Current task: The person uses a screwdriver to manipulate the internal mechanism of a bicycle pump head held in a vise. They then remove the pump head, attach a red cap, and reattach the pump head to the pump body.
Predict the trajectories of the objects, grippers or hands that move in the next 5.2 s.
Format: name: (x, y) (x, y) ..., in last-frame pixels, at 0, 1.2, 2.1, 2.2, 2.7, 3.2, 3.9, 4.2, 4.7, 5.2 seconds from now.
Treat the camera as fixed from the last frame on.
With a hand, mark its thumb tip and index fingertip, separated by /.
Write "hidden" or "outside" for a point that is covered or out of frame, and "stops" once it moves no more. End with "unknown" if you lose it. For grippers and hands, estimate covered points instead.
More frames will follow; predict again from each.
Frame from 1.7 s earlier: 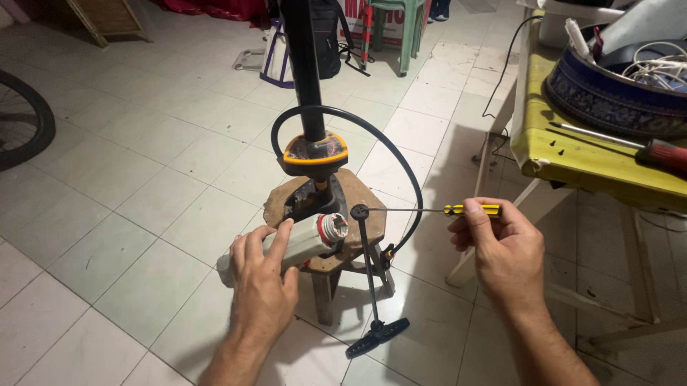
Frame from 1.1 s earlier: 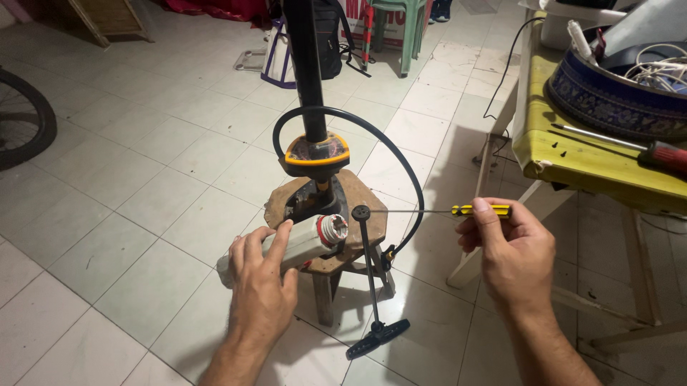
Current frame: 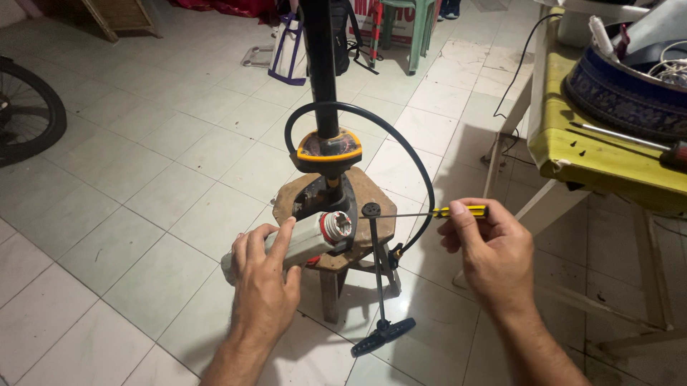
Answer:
yellow and black screwdriver: (434, 213) (464, 207) (456, 206) (459, 203) (457, 203) (451, 206) (454, 206) (465, 204) (465, 225) (397, 245)
right hand: (458, 208)/(451, 211) (490, 199)/(483, 205) (481, 198)/(474, 204) (486, 198)/(478, 203) (483, 198)/(475, 203) (476, 200)/(469, 203) (481, 198)/(474, 203) (492, 197)/(484, 202) (494, 202)/(481, 215) (404, 228)/(398, 236)

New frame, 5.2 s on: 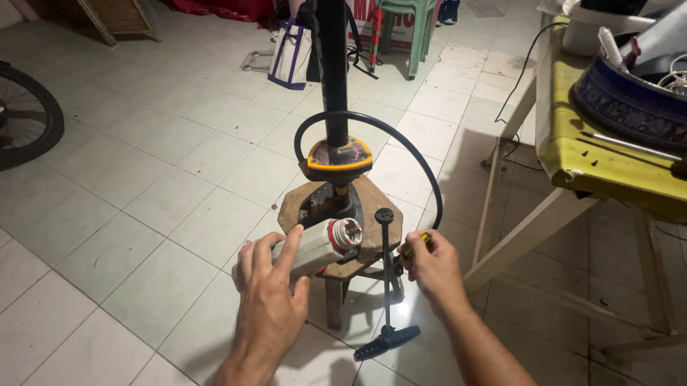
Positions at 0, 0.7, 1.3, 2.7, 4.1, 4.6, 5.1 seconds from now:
yellow and black screwdriver: (405, 252) (396, 248) (420, 281) (409, 242) (503, 213) (493, 217) (495, 214)
pump plunger rod with black T-handle: (386, 282) (388, 281) (393, 298) (388, 280) stops
left hand: (304, 283)/(296, 228) (303, 286)/(295, 231) (303, 291)/(299, 229) (307, 285)/(300, 230) (314, 282)/(310, 225) stops
right hand: (412, 235)/(405, 243) (381, 236)/(390, 236) (402, 272)/(406, 267) (391, 238)/(389, 235) (537, 191)/(523, 203) (525, 195)/(508, 210) (529, 192)/(513, 208)

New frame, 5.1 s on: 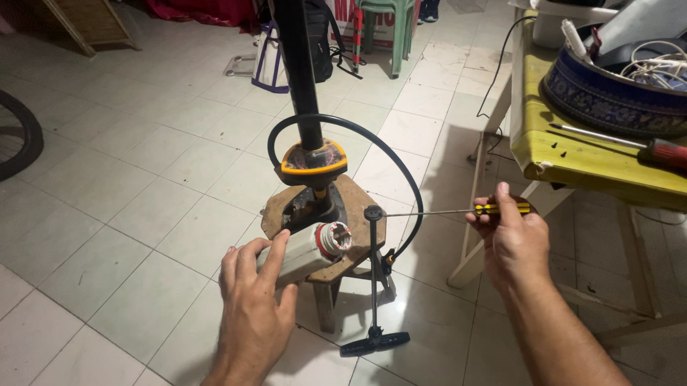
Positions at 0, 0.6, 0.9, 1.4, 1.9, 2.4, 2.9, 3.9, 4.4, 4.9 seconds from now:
yellow and black screwdriver: (474, 210) (471, 205) (467, 205) (469, 205) (452, 194) (428, 176) (394, 162) (386, 168) (418, 160) (415, 172)
gray plastic bottle with red neck ring: (291, 256) (291, 257) (291, 257) (303, 254) (313, 252) (312, 252) (301, 250) stops
left hand: (292, 291)/(284, 230) (291, 291)/(283, 229) (291, 292)/(283, 230) (300, 291)/(294, 229) (311, 288)/(304, 226) (313, 285)/(307, 222) (305, 280)/(295, 220) (303, 282)/(291, 222) stops
right hand: (506, 187)/(491, 203) (502, 182)/(489, 195) (495, 182)/(487, 194) (498, 181)/(492, 191) (461, 192)/(466, 185) (431, 161)/(437, 157) (387, 149)/(396, 152) (380, 153)/(388, 155) (422, 137)/(426, 141) (415, 151)/(421, 155)

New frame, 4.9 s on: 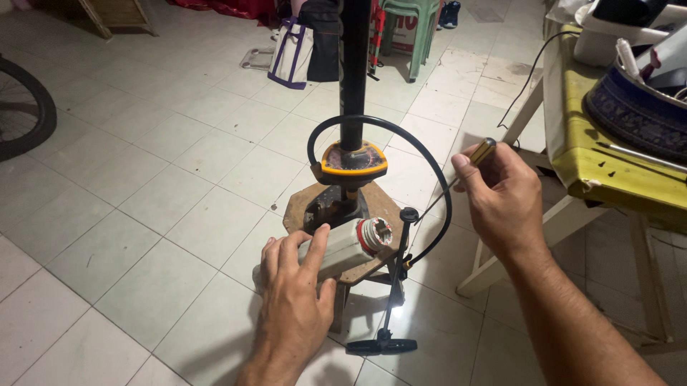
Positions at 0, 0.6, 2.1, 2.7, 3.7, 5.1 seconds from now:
yellow and black screwdriver: (454, 181) (462, 169) (415, 261) (402, 262) (428, 168) (413, 177)
gray plastic bottle with red neck ring: (328, 251) (329, 253) (321, 257) (316, 263) (319, 259) (313, 257)
pump plunger rod with black T-handle: (394, 285) (394, 285) (395, 284) (384, 296) (382, 290) (382, 290)
left hand: (332, 284)/(322, 225) (331, 287)/(325, 224) (324, 290)/(314, 231) (320, 296)/(311, 232) (323, 289)/(315, 227) (320, 288)/(309, 228)
right hand: (457, 160)/(462, 165) (467, 144)/(471, 150) (409, 241)/(411, 237) (388, 261)/(388, 258) (426, 144)/(420, 141) (402, 159)/(404, 160)

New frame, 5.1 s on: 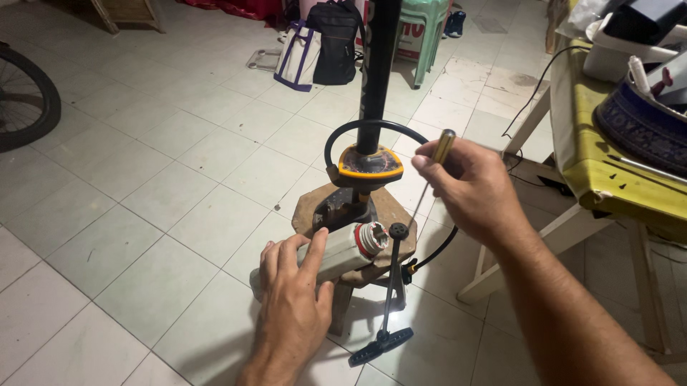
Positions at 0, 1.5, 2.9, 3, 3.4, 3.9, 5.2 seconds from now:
yellow and black screwdriver: (428, 181) (437, 235) (458, 225) (461, 223) (477, 221) (494, 216) (498, 226)
right hand: (418, 163)/(419, 165) (450, 242)/(440, 236) (490, 227)/(485, 215) (492, 225)/(486, 217) (507, 216)/(504, 211) (532, 206)/(523, 202) (526, 216)/(518, 220)

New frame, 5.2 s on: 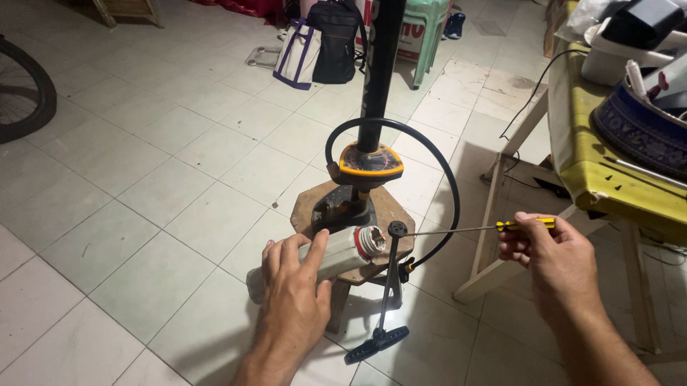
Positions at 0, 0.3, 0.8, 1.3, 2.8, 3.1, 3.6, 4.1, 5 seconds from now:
yellow and black screwdriver: (496, 226) (492, 226) (476, 221) (466, 209) (470, 199) (467, 191) (450, 182) (448, 180) (461, 188)
right hand: (524, 216)/(515, 220) (520, 216)/(512, 219) (501, 211)/(497, 217) (483, 200)/(486, 199) (483, 187)/(488, 190) (479, 179)/(489, 180) (461, 169)/(469, 171) (458, 167)/(467, 171) (474, 174)/(483, 177)

